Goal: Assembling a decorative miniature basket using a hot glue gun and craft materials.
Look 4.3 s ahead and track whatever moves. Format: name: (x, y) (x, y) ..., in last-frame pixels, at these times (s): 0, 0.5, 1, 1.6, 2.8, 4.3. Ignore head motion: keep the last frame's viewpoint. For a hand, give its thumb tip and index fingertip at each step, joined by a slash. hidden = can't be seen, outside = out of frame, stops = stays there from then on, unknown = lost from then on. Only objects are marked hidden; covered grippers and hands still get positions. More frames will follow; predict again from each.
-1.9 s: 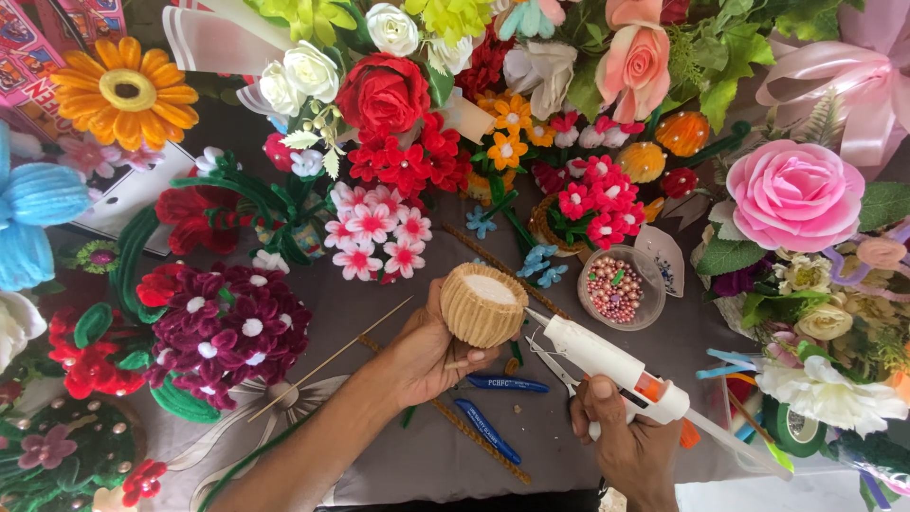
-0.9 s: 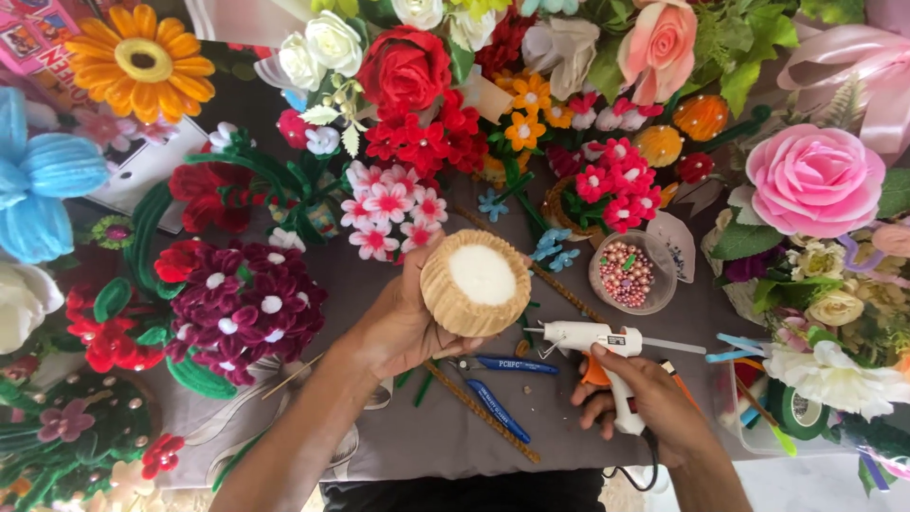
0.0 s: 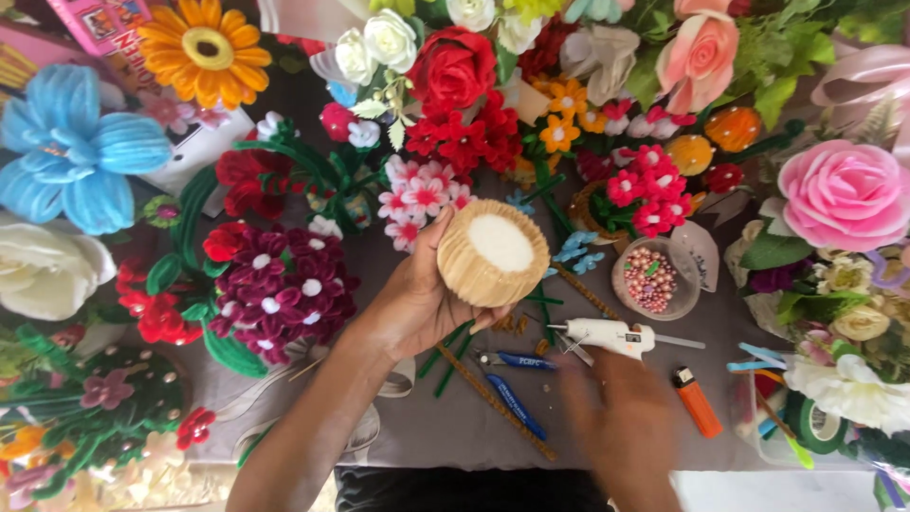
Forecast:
small tan pipe-cleaner basket: (492, 253) (497, 250) (522, 260) (535, 274) (536, 279) (526, 286)
twisted tan pipe cleaner: (496, 402) (533, 372) (574, 339) (592, 336) (594, 339) (570, 310)
left hand: (445, 208)/(516, 249) (449, 214)/(498, 208) (488, 246)/(526, 227) (530, 278)/(533, 227) (543, 297)/(542, 240) (538, 288)/(534, 251)
right hand: (556, 368)/(585, 348) (426, 339)/(432, 324) (583, 363)/(594, 354) (574, 325)/(590, 319) (565, 325)/(575, 317) (562, 314)/(565, 290)

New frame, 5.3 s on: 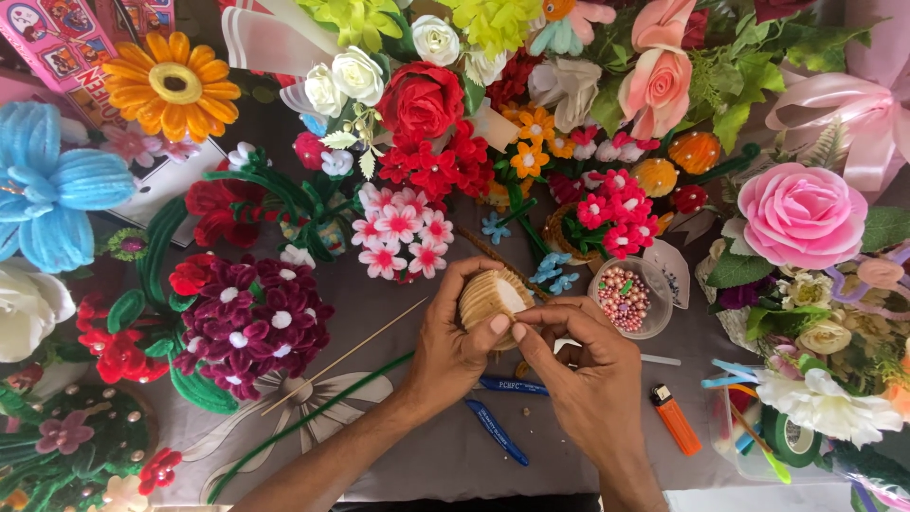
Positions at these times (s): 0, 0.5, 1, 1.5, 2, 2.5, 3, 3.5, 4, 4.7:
twisted tan pipe cleaner: (532, 321) (532, 326) (530, 334) (556, 348) (577, 362) (582, 354) (585, 343) stops
left hand: (506, 315)/(500, 273) (505, 310)/(500, 274) (482, 288)/(489, 268) (474, 278)/(503, 277) (472, 276)/(511, 281) (470, 272)/(514, 279) (480, 263)/(531, 272) (474, 254)/(509, 277) (470, 256)/(519, 283) (469, 256)/(518, 285)
right hand: (518, 327)/(517, 318) (521, 326)/(518, 316) (536, 349)/(536, 351) (542, 352)/(543, 355) (546, 350)/(548, 352) (548, 338)/(548, 341) (550, 330)/(561, 333) (551, 336)/(555, 329) stops

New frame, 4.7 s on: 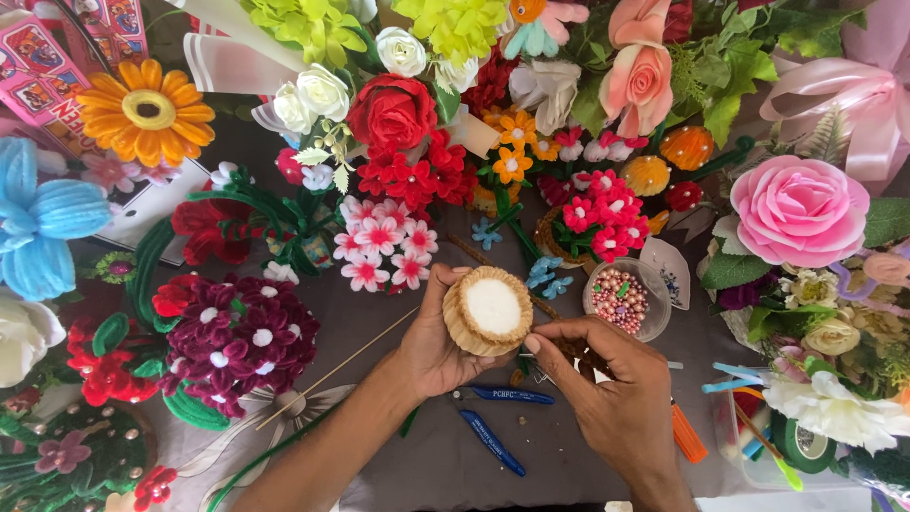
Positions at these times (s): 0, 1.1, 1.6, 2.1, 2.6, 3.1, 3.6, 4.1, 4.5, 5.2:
small tan pipe-cleaner basket: (488, 310) (490, 317) (490, 320) (497, 320) (517, 340) (516, 326) (515, 324) (506, 319) (500, 317) (488, 308)
white hot glue gun: (599, 375) (599, 375) (599, 375) (599, 375) (599, 375) (599, 375) (599, 375) (599, 375) (591, 384) (700, 414)
twisted tan pipe cleaner: (567, 351) (566, 357) (567, 360) (574, 361) (560, 337) (572, 359) (573, 367) (560, 337) (506, 302) (462, 342)
left hand: (455, 266)/(508, 293) (464, 271)/(510, 299) (466, 280)/(509, 298) (482, 275)/(508, 302) (492, 322)/(547, 307) (523, 337)/(521, 292) (521, 331)/(519, 288) (479, 282)/(526, 294) (473, 276)/(530, 297) (454, 273)/(510, 281)
right hand: (533, 342)/(533, 338) (533, 352)/(531, 343) (533, 356)/(532, 344) (542, 356)/(540, 346) (562, 348)/(570, 338) (543, 355)/(560, 337) (538, 366)/(566, 327) (607, 421)/(636, 403) (599, 416)/(613, 393) (658, 424)/(661, 384)

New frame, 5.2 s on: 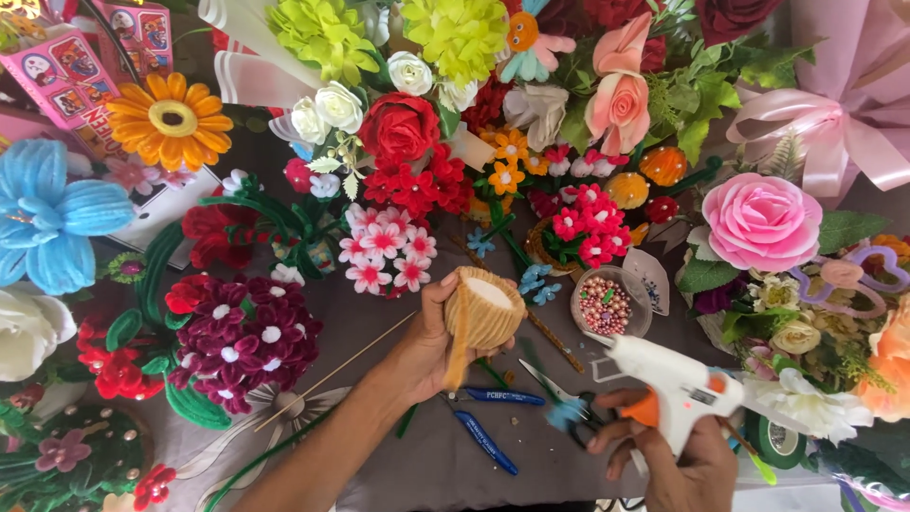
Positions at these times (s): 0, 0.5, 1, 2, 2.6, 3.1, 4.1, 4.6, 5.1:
white hot glue gun: (675, 384) (634, 385) (567, 393) (559, 385) (561, 384) (564, 385) (573, 388) (580, 387) (582, 392)
twisted tan pipe cleaner: (459, 341) (489, 389) (505, 406) (514, 402) (514, 400) (514, 400) (506, 396) (494, 396) (486, 394)
left hand: (453, 275)/(503, 284) (460, 285)/(511, 285) (459, 294)/(502, 282) (464, 296)/(493, 272) (464, 296)/(494, 272) (466, 295)/(494, 271) (458, 289)/(495, 274) (455, 288)/(491, 275) (450, 289)/(491, 275)
right hand: (641, 417)/(643, 381) (612, 403)/(599, 379) (541, 408)/(543, 391) (535, 402)/(548, 393) (538, 401)/(551, 405) (539, 403)/(556, 409) (551, 406)/(579, 395) (550, 403)/(566, 394) (559, 414)/(586, 398)

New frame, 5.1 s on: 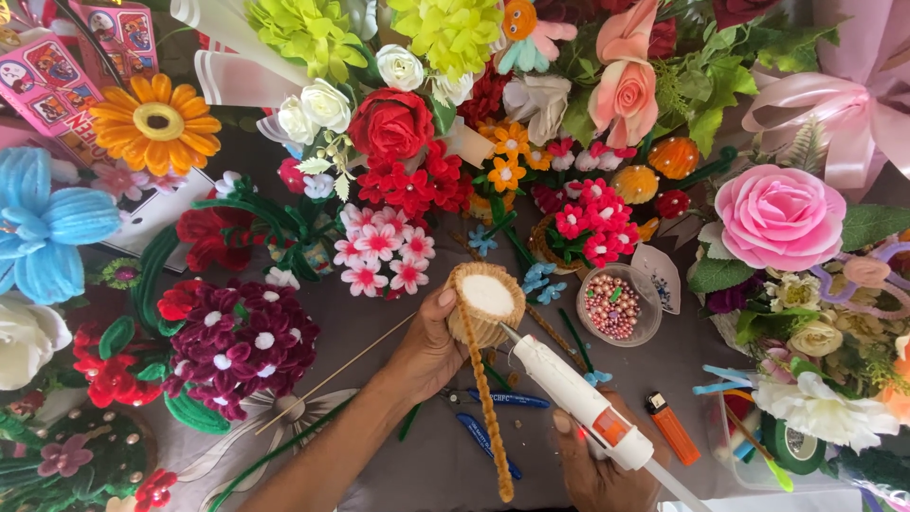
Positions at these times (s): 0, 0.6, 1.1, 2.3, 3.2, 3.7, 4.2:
twisted tan pipe cleaner: (486, 400) (472, 395) (458, 389) (408, 364) (376, 333) (371, 325) (366, 322)
left hand: (448, 292)/(492, 275) (444, 286)/(491, 279) (443, 283)/(502, 281) (447, 276)/(504, 287) (444, 270)/(501, 284) (443, 269)/(506, 287) (439, 273)/(492, 284)

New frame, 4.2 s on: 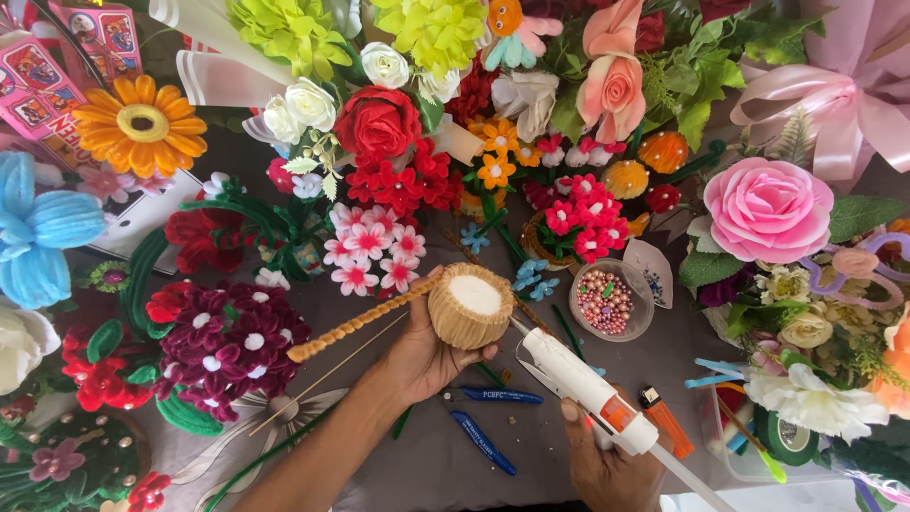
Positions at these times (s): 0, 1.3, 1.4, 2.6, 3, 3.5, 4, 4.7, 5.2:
small tan pipe-cleaner basket: (469, 304) (470, 308) (470, 308) (461, 314) (442, 320) (459, 321) (460, 318) (472, 321) (480, 322)
white hot glue gun: (589, 393) (590, 391) (590, 391) (632, 364) (573, 366) (571, 366) (565, 409) (564, 384) (563, 377)
twisted tan pipe cleaner: (358, 321) (352, 305) (352, 305) (335, 353) (303, 397) (342, 400) (346, 389) (369, 391) (399, 387)
left hand: (430, 272)/(484, 282) (430, 275)/(495, 292) (430, 273)/(497, 291) (420, 276)/(486, 297) (411, 281)/(493, 297) (414, 284)/(500, 294) (419, 279)/(499, 292) (439, 284)/(510, 298) (445, 285)/(502, 306)
right hand: (567, 410)/(587, 401) (565, 412)/(594, 395) (566, 410)/(593, 396) (613, 374)/(584, 380) (566, 371)/(559, 409) (568, 365)/(558, 399) (556, 413)/(559, 460) (559, 383)/(549, 437) (567, 374)/(554, 439)

